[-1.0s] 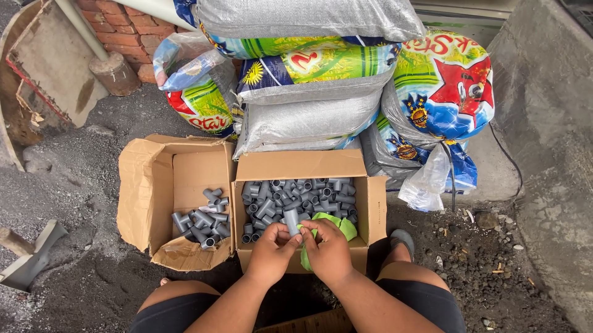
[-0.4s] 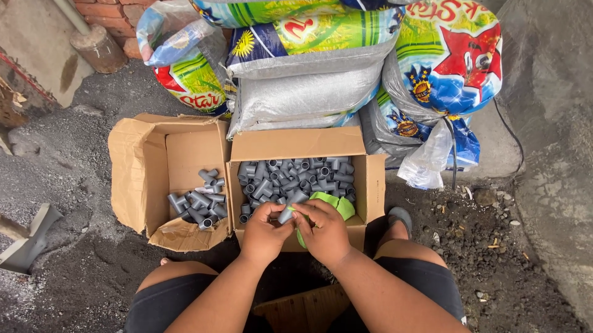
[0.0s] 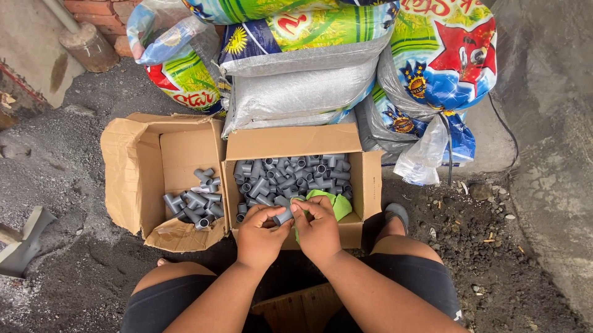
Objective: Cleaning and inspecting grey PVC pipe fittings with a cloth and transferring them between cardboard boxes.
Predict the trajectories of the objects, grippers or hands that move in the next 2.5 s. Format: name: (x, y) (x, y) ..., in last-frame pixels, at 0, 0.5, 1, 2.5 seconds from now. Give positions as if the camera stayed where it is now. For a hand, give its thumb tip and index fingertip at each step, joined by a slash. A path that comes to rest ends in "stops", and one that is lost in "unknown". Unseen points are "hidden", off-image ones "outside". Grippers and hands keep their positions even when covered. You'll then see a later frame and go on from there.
right hand: (295, 207)/(295, 200) (295, 210)/(293, 201) (288, 216)/(285, 207) (297, 211)/(292, 203)

